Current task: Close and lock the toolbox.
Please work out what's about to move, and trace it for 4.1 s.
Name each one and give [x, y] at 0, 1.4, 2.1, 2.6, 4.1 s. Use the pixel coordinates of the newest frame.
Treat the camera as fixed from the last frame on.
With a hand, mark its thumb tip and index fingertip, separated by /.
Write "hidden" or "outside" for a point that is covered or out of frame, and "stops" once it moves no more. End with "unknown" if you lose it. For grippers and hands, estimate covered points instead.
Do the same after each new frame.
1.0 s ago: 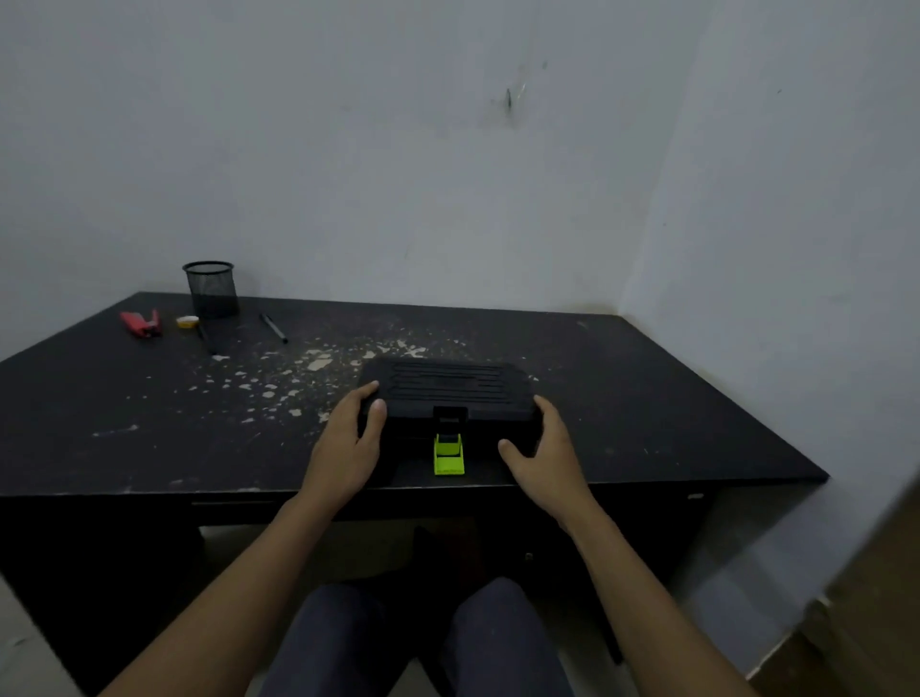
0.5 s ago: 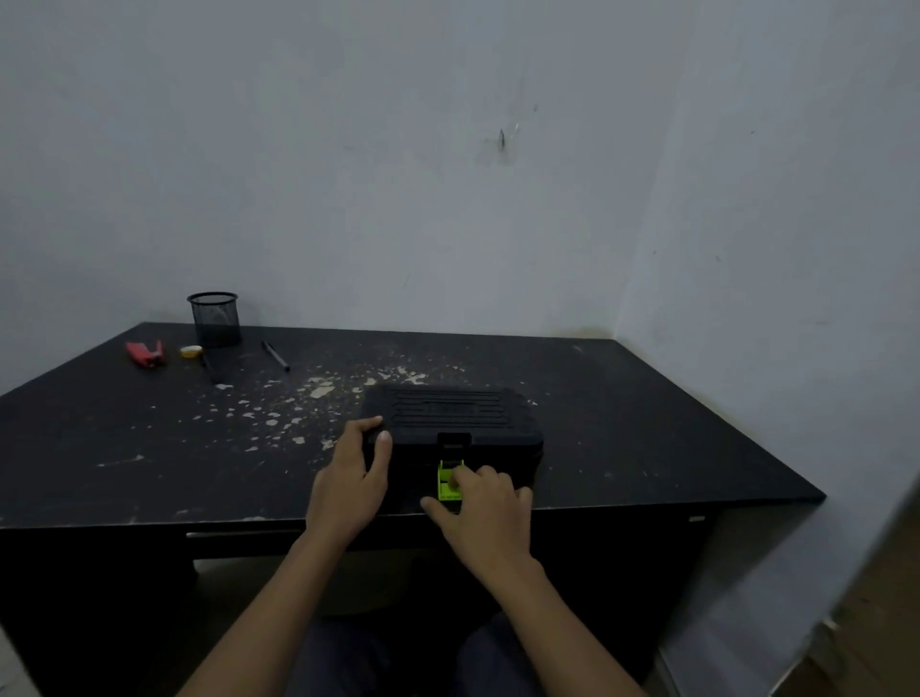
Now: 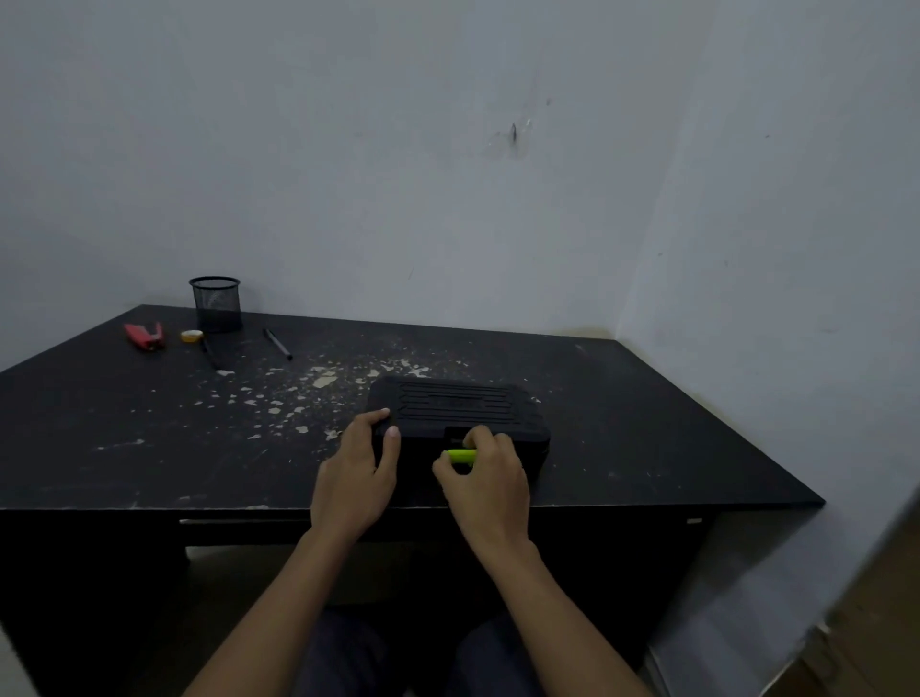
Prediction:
black toolbox with green latch: [457, 425] [455, 425] [454, 422] [438, 379] [425, 326]
left hand: [394, 428]/[386, 414] [393, 430]/[384, 414] [416, 439]/[385, 406] [400, 402]/[373, 364] [403, 365]/[382, 351]
right hand: [441, 454]/[461, 452] [443, 466]/[465, 437] [448, 463]/[479, 404] [430, 417]/[464, 372] [435, 366]/[440, 369]

